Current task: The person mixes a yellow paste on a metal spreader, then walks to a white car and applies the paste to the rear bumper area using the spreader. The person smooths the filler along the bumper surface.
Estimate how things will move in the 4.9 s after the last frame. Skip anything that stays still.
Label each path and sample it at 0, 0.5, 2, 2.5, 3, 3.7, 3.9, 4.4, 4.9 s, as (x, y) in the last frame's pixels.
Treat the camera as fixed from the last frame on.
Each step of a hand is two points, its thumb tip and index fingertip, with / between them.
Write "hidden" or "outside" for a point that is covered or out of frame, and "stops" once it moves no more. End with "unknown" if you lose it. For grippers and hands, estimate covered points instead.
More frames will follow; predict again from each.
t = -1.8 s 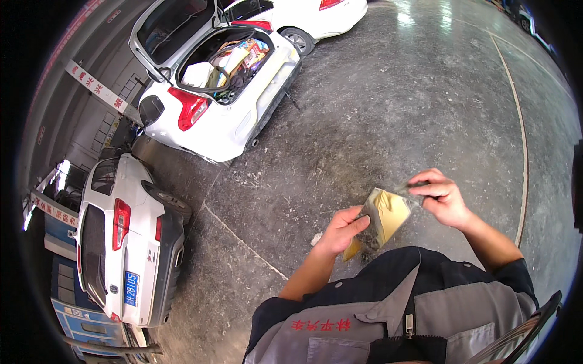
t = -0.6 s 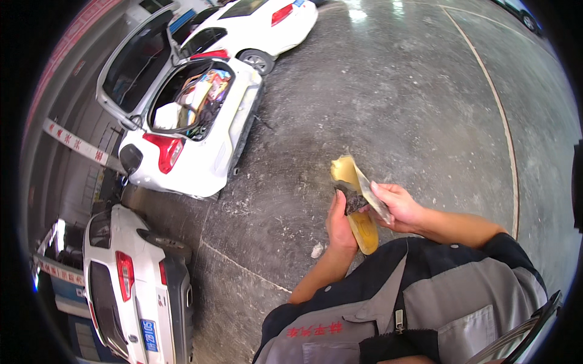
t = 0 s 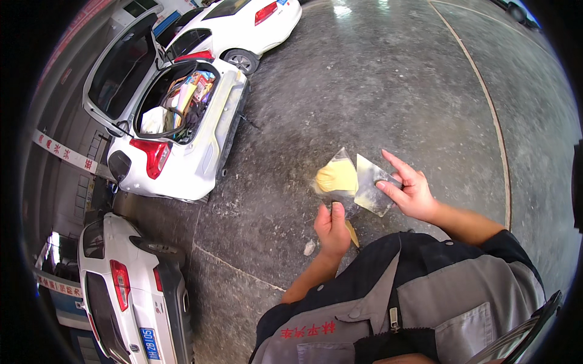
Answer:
yellow-handled putty knife: (337, 189) (347, 212) (231, 201) (210, 168) (203, 131) (210, 124) (217, 122) (230, 130) (235, 135)
flat metal spreader: (375, 186) (365, 180) (253, 172) (228, 145) (205, 114) (209, 121) (216, 121) (231, 129) (237, 133)
left hand: (335, 204)/(338, 191) (339, 216)/(346, 209) (225, 203)/(230, 196) (207, 169)/(209, 164) (201, 134)/(204, 130) (208, 124)/(211, 124) (215, 122)/(217, 123) (229, 129)/(231, 131) (234, 135)/(236, 136)
right hand: (380, 188)/(381, 152) (375, 190)/(366, 178) (253, 166)/(253, 171) (229, 139)/(228, 144) (207, 112)/(206, 116) (259, 117)/(260, 120) (257, 112)/(265, 111) (252, 135)/(257, 139) (251, 148)/(254, 155)

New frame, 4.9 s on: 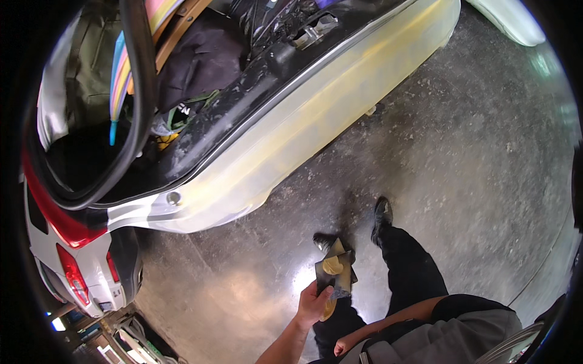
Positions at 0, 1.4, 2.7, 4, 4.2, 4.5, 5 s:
yellow-handled putty knife: (333, 279) (310, 203) (309, 184) (320, 189) stops
flat metal spreader: (341, 253) (315, 190) (313, 196) (284, 175) stops
left hand: (331, 285)/(333, 275) (309, 209)/(310, 197) (310, 188)/(309, 182) (320, 185)/(322, 178) stops
right hand: (335, 358)/(330, 358) (324, 190)/(310, 185) (322, 204)/(309, 199) (290, 184)/(282, 183) stops

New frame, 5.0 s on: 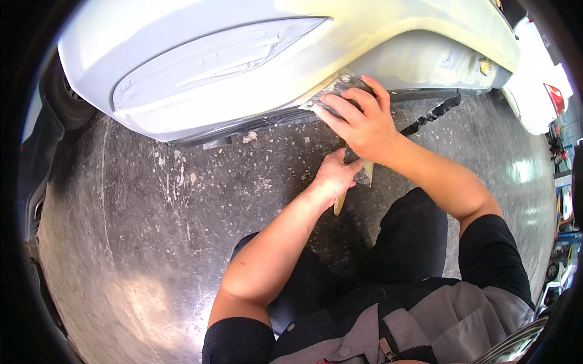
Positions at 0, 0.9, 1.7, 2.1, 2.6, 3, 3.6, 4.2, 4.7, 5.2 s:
flat metal spreader: (335, 95) (323, 101) (323, 98) (347, 92) (357, 94) (345, 92) (338, 86) (356, 94) (365, 74) (380, 83)
right hand: (338, 125)/(323, 108) (325, 129)/(309, 112) (325, 127)/(310, 111) (348, 119)/(332, 103) (359, 119)/(343, 104) (348, 119)/(331, 103) (338, 114)/(322, 98) (359, 120)/(345, 106) (365, 101)/(349, 84) (373, 109)/(361, 92)

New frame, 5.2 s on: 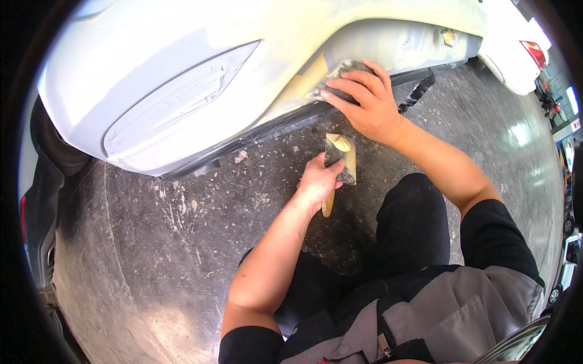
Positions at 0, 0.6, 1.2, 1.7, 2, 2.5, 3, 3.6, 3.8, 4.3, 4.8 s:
flat metal spreader: (343, 82) (324, 93) (323, 63) (344, 86) (339, 63) (334, 88) (363, 83) (356, 81) (364, 81) (334, 56) (371, 76)
right hand: (341, 108)/(326, 95) (329, 116)/(313, 104) (330, 90)/(309, 77) (346, 107)/(330, 94) (346, 88)/(329, 74) (335, 111)/(320, 98) (363, 103)/(349, 90) (352, 100)/(340, 88) (362, 99)/(352, 86) (334, 84)/(317, 68) (369, 95)/(358, 80)

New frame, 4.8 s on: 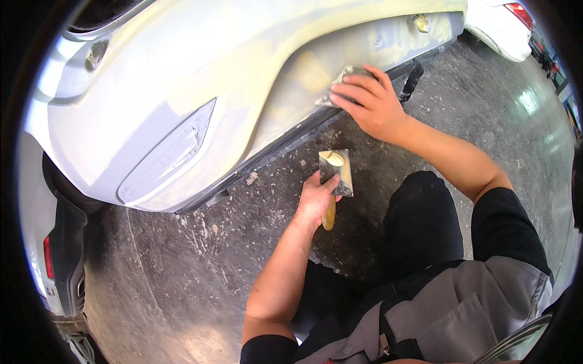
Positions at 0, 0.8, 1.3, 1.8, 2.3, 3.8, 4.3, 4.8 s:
flat metal spreader: (347, 87) (318, 58) (304, 75) (304, 81) (316, 70) (333, 94) (352, 46) (329, 120)
right hand: (349, 106)/(333, 95) (326, 88)/(305, 73) (310, 104)/(289, 92) (312, 108)/(291, 95) (322, 95)/(303, 81) (336, 115)/(321, 104) (359, 68)/(346, 52) (337, 142)/(322, 130)

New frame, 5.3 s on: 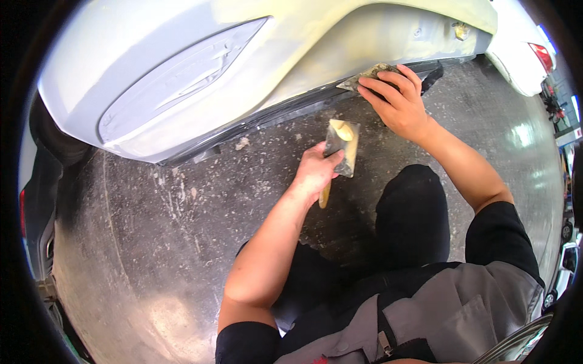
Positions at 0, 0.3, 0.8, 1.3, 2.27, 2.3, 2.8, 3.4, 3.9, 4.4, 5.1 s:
yellow-handled putty knife: (339, 155) (338, 154) (340, 154) (339, 158) (334, 154) (334, 154) (340, 144) (348, 133) (346, 163) (339, 162) (337, 160)
flat metal spreader: (372, 79) (373, 73) (351, 78) (309, 99) (373, 119) (373, 118) (393, 116) (380, 139) (386, 22) (374, 67) (375, 44)
left hand: (344, 152)/(343, 145) (345, 152)/(344, 146) (345, 150)/(345, 146) (342, 150)/(341, 146) (337, 152)/(337, 148) (337, 152)/(337, 148) (334, 140)/(340, 135) (337, 137)/(342, 131) (346, 162)/(344, 160) (340, 158)/(339, 156) (337, 156)/(335, 156)
right hand: (375, 102)/(363, 87) (382, 96)/(365, 81) (362, 100)/(346, 86) (325, 121)/(308, 108) (377, 139)/(372, 118) (378, 138)/(372, 117) (396, 136)/(393, 117) (383, 159)/(376, 151) (384, 37)/(380, 20) (369, 87)/(364, 72) (370, 65)/(364, 50)

